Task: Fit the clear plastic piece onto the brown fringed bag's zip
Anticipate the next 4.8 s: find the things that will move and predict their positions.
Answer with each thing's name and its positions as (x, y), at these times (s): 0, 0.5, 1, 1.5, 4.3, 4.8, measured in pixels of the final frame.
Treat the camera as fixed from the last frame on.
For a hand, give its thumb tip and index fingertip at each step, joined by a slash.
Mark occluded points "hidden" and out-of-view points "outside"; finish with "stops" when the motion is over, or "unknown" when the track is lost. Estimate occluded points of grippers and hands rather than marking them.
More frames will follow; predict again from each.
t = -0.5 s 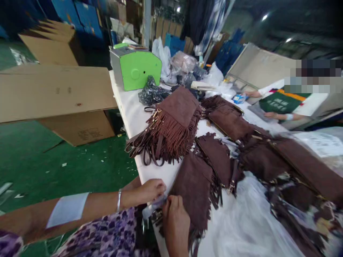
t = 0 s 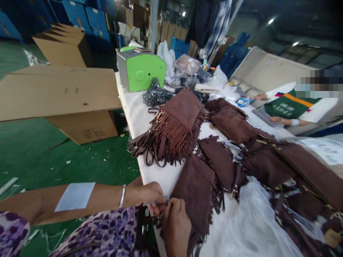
left hand: (166, 202)/(163, 207) (162, 203)/(164, 207) (160, 206)/(164, 206) (160, 208)/(160, 210) unknown
right hand: (172, 206)/(169, 209) (170, 208)/(166, 199) (170, 208)/(164, 201) (170, 207)/(165, 206) unknown

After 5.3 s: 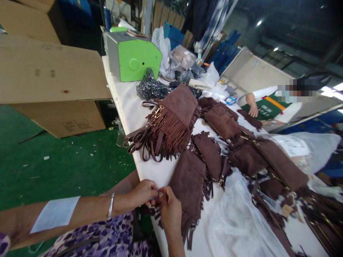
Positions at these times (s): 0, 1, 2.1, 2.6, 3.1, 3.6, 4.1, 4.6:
brown fringed bag: (188, 183) (188, 183) (185, 187) (187, 185) (188, 184) (181, 183) (178, 177) (183, 180)
short clear plastic sleeve: (158, 193) (154, 197) (145, 195) (149, 190) (154, 186) (153, 191) (150, 173) (150, 173)
right hand: (164, 196)/(159, 195) (167, 197)/(159, 194) (153, 199)/(157, 199) unknown

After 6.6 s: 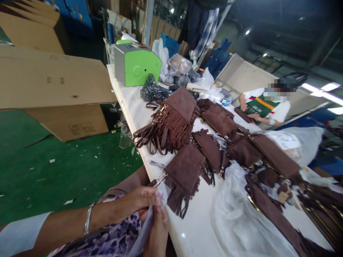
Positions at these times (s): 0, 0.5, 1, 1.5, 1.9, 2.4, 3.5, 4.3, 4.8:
long clear plastic sleeve: (145, 230) (121, 214) (142, 180) (116, 198) (115, 194) (106, 191) (106, 190) (106, 191) (111, 194)
left hand: (159, 193)/(160, 205) (149, 177)/(144, 180) (145, 181)/(143, 180) (119, 198)/(110, 203) (128, 192)/(126, 195) (123, 185)/(119, 191) (123, 186)/(120, 189) (130, 182)/(124, 190) (131, 188)/(130, 190)

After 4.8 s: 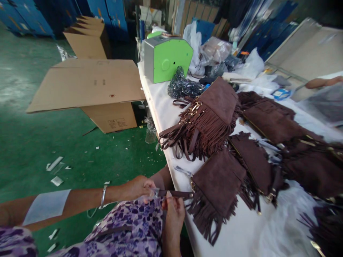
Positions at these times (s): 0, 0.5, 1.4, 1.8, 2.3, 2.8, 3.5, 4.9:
long clear plastic sleeve: (137, 198) (133, 205) (128, 207) (142, 199) (145, 199) (149, 198) (160, 194) (158, 191)
left hand: (156, 195)/(155, 196) (162, 199)/(160, 203) (165, 194)/(157, 199) (171, 189)/(165, 196) (171, 184)/(170, 192) (171, 181)/(170, 188) (178, 183)/(174, 194) (183, 181)/(177, 191)
right hand: (170, 194)/(169, 198) (169, 198)/(168, 200) (169, 195)/(163, 204) (181, 194)/(180, 191) (169, 195)/(165, 197) (174, 194)/(170, 199) (182, 190)/(178, 193) (186, 192)/(185, 186)

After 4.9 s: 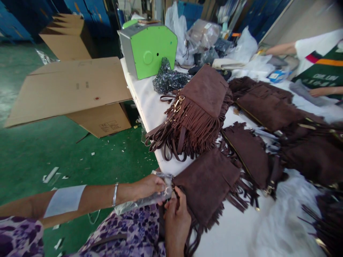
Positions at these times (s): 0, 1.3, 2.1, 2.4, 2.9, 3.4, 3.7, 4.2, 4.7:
long clear plastic sleeve: (144, 201) (155, 195) (137, 213) (139, 214) (140, 209) (142, 207) (142, 207) (141, 209) (141, 210)
left hand: (170, 186)/(166, 197) (167, 184)/(164, 194) (168, 183)/(168, 193) (167, 186)/(169, 191) (154, 196)/(157, 204) (157, 200)/(158, 202) (156, 203)/(158, 204) (152, 207)/(160, 204) (155, 201)/(160, 206)
right hand: (175, 198)/(175, 189) (169, 199)/(170, 188) (162, 209)/(159, 197) (163, 206)/(160, 199) (169, 207)/(162, 197) (171, 204)/(165, 197) (166, 204)/(161, 199) (164, 197)/(160, 199) (166, 205)/(158, 202)

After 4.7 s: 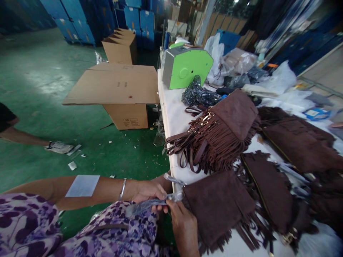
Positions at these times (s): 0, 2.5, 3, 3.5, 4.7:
brown fringed bag: (218, 205) hidden (211, 210) (212, 207) (219, 210)
long clear plastic sleeve: (152, 204) hidden (157, 203) (161, 202) (158, 206)

